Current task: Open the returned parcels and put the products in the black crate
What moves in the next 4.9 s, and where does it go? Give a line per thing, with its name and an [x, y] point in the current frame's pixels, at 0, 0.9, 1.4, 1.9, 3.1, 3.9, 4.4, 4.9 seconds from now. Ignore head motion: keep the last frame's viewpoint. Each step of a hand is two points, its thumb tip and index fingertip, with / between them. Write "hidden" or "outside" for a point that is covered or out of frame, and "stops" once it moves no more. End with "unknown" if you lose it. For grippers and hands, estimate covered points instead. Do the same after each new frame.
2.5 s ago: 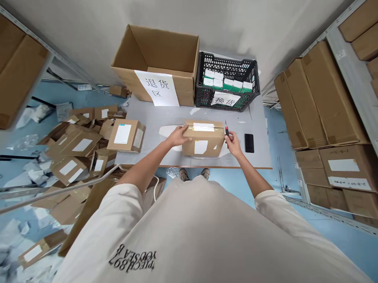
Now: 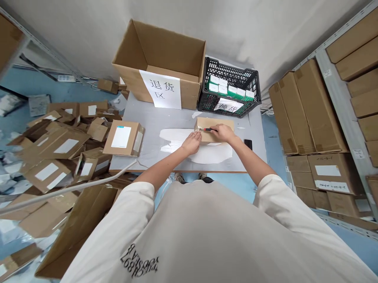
red and black utility knife: [210, 130] [245, 131] [240, 129] [241, 135] [241, 135] [245, 126] [226, 121] [227, 135]
left hand: [197, 146]/[203, 135] [218, 143]/[218, 132] [217, 143]/[218, 131] [218, 144]/[219, 132] [220, 130]/[222, 120] [221, 130]/[220, 120] [216, 146]/[220, 133] [203, 134]/[204, 128]
right hand: [212, 131]/[209, 130] [246, 131]/[245, 134] [240, 131]/[238, 132] [242, 136]/[239, 139] [242, 137]/[239, 134] [245, 130]/[242, 126] [226, 123]/[224, 120] [228, 140]/[227, 136]

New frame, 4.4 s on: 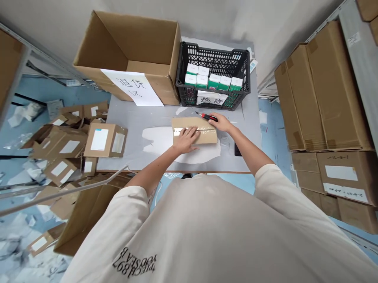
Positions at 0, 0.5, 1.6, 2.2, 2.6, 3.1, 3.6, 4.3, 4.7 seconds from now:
small taped cardboard parcel: [194, 131] [194, 131] [188, 134] stops
red and black utility knife: [209, 117] [209, 134] [222, 135] [218, 136] [219, 140] [220, 143] [223, 137] [220, 140] [219, 141]
left hand: [196, 147]/[200, 132] [182, 134]/[183, 127] [196, 149]/[201, 134] [196, 148]/[200, 136] [196, 149]/[201, 137] [196, 149]/[202, 137] [198, 135]/[201, 124] [201, 133]/[202, 121] [200, 131]/[201, 122]
right hand: [207, 120]/[208, 116] [209, 139]/[210, 135] [221, 137]/[222, 138] [217, 140]/[220, 141] [215, 142]/[219, 143] [215, 145]/[220, 146] [221, 137]/[223, 140] [218, 142]/[218, 136] [217, 141]/[217, 136]

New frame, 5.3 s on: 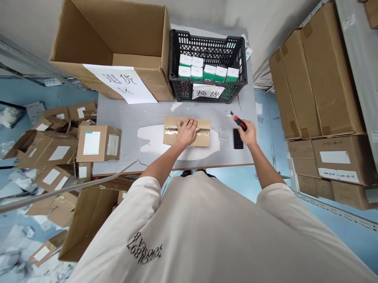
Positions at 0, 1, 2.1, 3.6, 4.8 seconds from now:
red and black utility knife: [240, 123] [226, 137] [229, 144] stops
left hand: [196, 128]/[198, 121] [167, 133]/[163, 123] [170, 149]/[174, 142] [175, 149]/[175, 118] [175, 150]/[176, 119]
right hand: [235, 127]/[235, 122] [226, 138]/[226, 135] [198, 122]/[199, 111] [200, 128]/[198, 124] [182, 135]/[182, 138]

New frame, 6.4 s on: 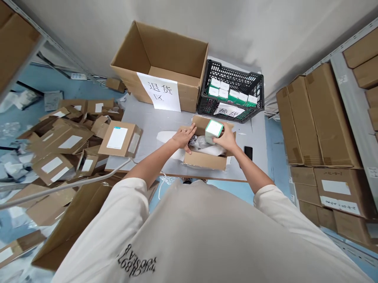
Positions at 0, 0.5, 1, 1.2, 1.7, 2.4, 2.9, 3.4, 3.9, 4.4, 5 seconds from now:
small taped cardboard parcel: [208, 145] [206, 145] [204, 144] [206, 143] [208, 142] [196, 136] [176, 126] [174, 120] stops
green and white product box: [213, 131] [255, 124] [237, 138] [239, 138] [238, 139] [238, 139] [238, 139] [236, 139] [240, 135] [223, 143] [216, 145]
white packing paper: [211, 149] [211, 149] [211, 149] [211, 149] [209, 146] [196, 133] hidden hidden hidden hidden hidden
left hand: [193, 157]/[198, 128] [194, 148]/[196, 131] [182, 136]/[178, 123] [185, 139]/[179, 123] [192, 158]/[197, 139] [185, 147]/[189, 142] [172, 141]/[177, 132] [203, 138]/[209, 135] [242, 141]/[242, 128] [219, 151]/[219, 134] [225, 151]/[226, 137]
right hand: [213, 137]/[217, 123] [255, 125]/[264, 117] [236, 140]/[245, 132] [239, 141]/[239, 135] [227, 147]/[221, 144] [211, 147]/[211, 143] [191, 132]/[192, 129] [236, 134]/[235, 131] [248, 135]/[245, 131] [236, 146]/[234, 145] [233, 150]/[232, 148]

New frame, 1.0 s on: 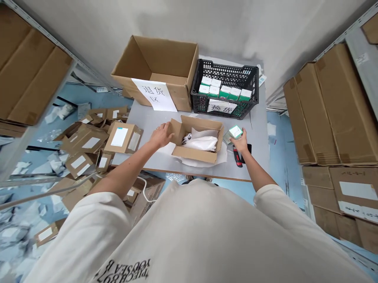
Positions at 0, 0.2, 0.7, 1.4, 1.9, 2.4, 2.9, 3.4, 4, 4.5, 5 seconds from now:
small taped cardboard parcel: [198, 141] [198, 141] [200, 140] [188, 133] [169, 125] [167, 120] stops
green and white product box: [233, 135] [232, 135] [231, 135] [231, 135] [231, 135] [228, 136] [235, 132] [219, 141] [212, 143] [217, 146] [216, 148]
white packing paper: [201, 142] [201, 142] [196, 142] [182, 130] hidden hidden hidden hidden hidden hidden hidden
left hand: [172, 134]/[169, 122] [175, 136]/[170, 122] [183, 155]/[189, 136] [176, 144]/[181, 140] [163, 139]/[169, 131] [192, 135]/[199, 132] [235, 138]/[235, 124] [213, 149]/[213, 132] [220, 149]/[222, 134] [216, 154]/[216, 142] [214, 156]/[215, 140]
right hand: [230, 136]/[240, 128] [230, 137]/[232, 131] [216, 144]/[214, 141] [201, 143]/[203, 141] [182, 130]/[185, 127] [226, 130]/[227, 128] [241, 131]/[240, 127] [231, 144]/[230, 142] [228, 148]/[229, 145] [220, 153]/[220, 140] [218, 154]/[216, 143]

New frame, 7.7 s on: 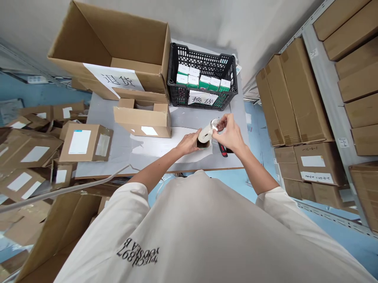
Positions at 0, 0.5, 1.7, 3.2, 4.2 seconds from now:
white bottle with silver cap: [209, 131] [210, 121] [205, 115] [206, 121] [212, 129]
left hand: [201, 151]/[202, 129] [210, 132]/[206, 123] [206, 121]/[201, 113] [209, 121]/[206, 123] [199, 141]/[197, 131]
right hand: [212, 130]/[218, 119] [216, 112]/[221, 102] [210, 120]/[210, 116] [213, 120]/[212, 120] [215, 131]/[218, 119]

